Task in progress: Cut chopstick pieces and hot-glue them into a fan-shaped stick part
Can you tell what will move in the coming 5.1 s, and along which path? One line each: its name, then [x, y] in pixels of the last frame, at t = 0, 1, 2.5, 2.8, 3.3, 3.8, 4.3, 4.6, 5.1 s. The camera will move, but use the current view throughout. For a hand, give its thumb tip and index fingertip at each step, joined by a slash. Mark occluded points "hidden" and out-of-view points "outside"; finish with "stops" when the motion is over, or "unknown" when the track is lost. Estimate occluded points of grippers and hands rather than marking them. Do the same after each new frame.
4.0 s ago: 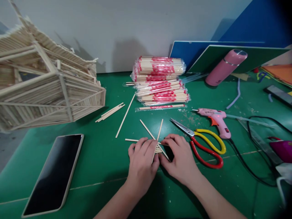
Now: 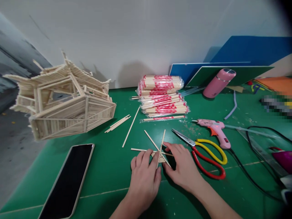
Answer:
short chopstick piece: hidden hidden hidden hidden hidden hidden [164, 164] [166, 171] [170, 181]
left hand: [157, 167]/[160, 154] [158, 165]/[162, 152] [145, 168]/[148, 171] [155, 170]/[155, 173] [162, 165]/[162, 168] [160, 169]/[162, 165] [161, 168]/[162, 170] [163, 171]/[163, 175] [169, 183]/[170, 188]
right hand: [166, 161]/[163, 145] [166, 161]/[163, 144] [188, 172]/[184, 162] [185, 172]/[181, 162] [181, 169]/[176, 160] [179, 170]/[174, 160] [177, 170]/[171, 161] [179, 168]/[174, 160] [175, 182]/[170, 180]

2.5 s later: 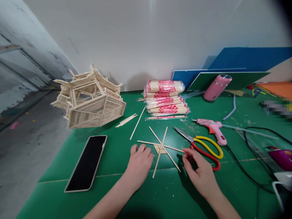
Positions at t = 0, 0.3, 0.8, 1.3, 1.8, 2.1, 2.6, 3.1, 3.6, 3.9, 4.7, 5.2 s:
long wooden chopstick: [138, 123] [138, 123] [138, 123] [138, 123] [138, 123] [138, 123] [138, 123] [138, 123] [138, 123] [138, 123] [138, 121] [127, 124]
short chopstick piece: hidden hidden hidden hidden [165, 154] [166, 159] [169, 163] [193, 125] [167, 140] stops
left hand: [149, 155]/[151, 159] [157, 156]/[157, 160] [163, 153]/[163, 156] [161, 157]/[163, 154] [162, 157]/[163, 159] [164, 159]/[164, 163] [168, 164]/[169, 169] [155, 156]/[156, 157] [153, 153]/[155, 157] [151, 154]/[150, 163] [135, 130]/[133, 132] [125, 134]/[124, 138]
right hand: [185, 159]/[182, 151] [182, 159]/[179, 151] [179, 157]/[175, 149] [177, 158]/[173, 150] [175, 157]/[171, 150] [178, 156]/[173, 149] [173, 163]/[169, 163] [195, 128]/[193, 125] [170, 142]/[169, 142] [182, 131]/[183, 125] [155, 110]/[155, 106] [160, 117]/[157, 116]

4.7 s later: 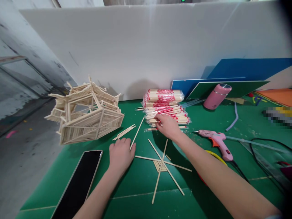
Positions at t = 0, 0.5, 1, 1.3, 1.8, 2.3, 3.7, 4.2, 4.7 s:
long wooden chopstick: [137, 133] [125, 137] [171, 166] [166, 170] [152, 186] [135, 187] [137, 178] stops
left hand: [134, 144]/[131, 146] [122, 150]/[121, 154] [154, 180]/[156, 186] [149, 181]/[150, 188] [150, 187]/[153, 185] [158, 183]/[160, 179] [157, 177]/[160, 173] [158, 177]/[161, 173] [158, 174]/[161, 172]
right hand: [155, 122]/[155, 117] [160, 131]/[157, 129] [173, 161]/[167, 169] [190, 154]/[184, 158] [184, 170]/[178, 172] [183, 179]/[178, 175] [174, 176]/[170, 174] stops

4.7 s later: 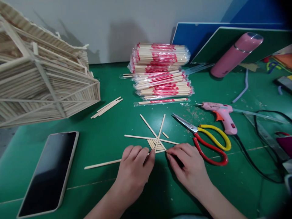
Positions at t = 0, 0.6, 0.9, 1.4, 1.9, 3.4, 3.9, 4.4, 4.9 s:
long wooden chopstick: [125, 160] [125, 160] [125, 160] [125, 160] [124, 160] [121, 167] [126, 178] [131, 176] [58, 177]
left hand: [152, 157]/[155, 153] [151, 158]/[156, 152] [151, 158]/[155, 152] [151, 158]/[155, 152] [151, 158]/[155, 152] [151, 162]/[155, 157] [160, 176]/[165, 168] [161, 174]/[166, 167] [90, 175]/[101, 164]
right hand: [171, 156]/[167, 153] [171, 156]/[166, 154] [170, 157]/[166, 154] [170, 156]/[166, 154] [170, 156]/[166, 154] [172, 159]/[168, 153] [179, 168]/[175, 171] [185, 172]/[181, 176] [189, 168]/[180, 150]

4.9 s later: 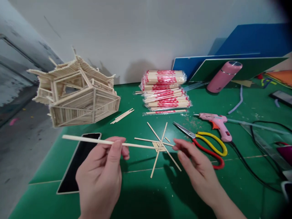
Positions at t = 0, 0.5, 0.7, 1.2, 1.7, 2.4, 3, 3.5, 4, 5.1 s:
long wooden chopstick: [109, 143] [142, 153] [139, 162] [135, 158] [135, 157] [136, 158] [134, 158] stops
left hand: [122, 145]/[126, 142] [146, 165]/[150, 167] [160, 171]/[164, 163] [157, 156]/[159, 155] [155, 155]/[158, 152] [155, 155]/[158, 152] [155, 155]/[158, 154] stops
right hand: [181, 156]/[175, 144] [174, 159]/[169, 157] [172, 162]/[165, 160] [176, 154]/[170, 149] [171, 154]/[167, 151] [170, 153]/[167, 151] [171, 153]/[167, 151] [171, 153]/[166, 150] [171, 153]/[167, 150] [166, 153]/[168, 152]

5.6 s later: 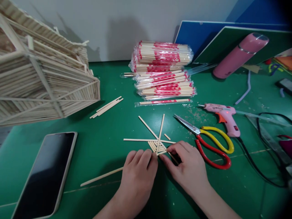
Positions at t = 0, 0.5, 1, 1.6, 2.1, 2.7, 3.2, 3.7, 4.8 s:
long wooden chopstick: [124, 168] [124, 167] [124, 166] [124, 165] [125, 166] [123, 168] [106, 201] [129, 192] [147, 185]
red and yellow scissors: [204, 137] [204, 137] [204, 137] [204, 137] [204, 137] [204, 137] [204, 138] [231, 162] [191, 182]
left hand: [154, 160]/[157, 159] [154, 157]/[157, 161] [154, 157]/[157, 161] [153, 157]/[157, 161] [152, 158]/[156, 162] [155, 156]/[155, 160] [142, 174]/[144, 178] [158, 180]/[154, 186] [161, 176]/[159, 183]
right hand: [163, 155]/[168, 154] [163, 155]/[168, 154] [164, 154]/[168, 154] [164, 154]/[168, 154] [182, 155]/[180, 153] [227, 143]/[227, 137] [213, 140]/[212, 137] [241, 173]/[230, 150] [190, 209]/[185, 167]

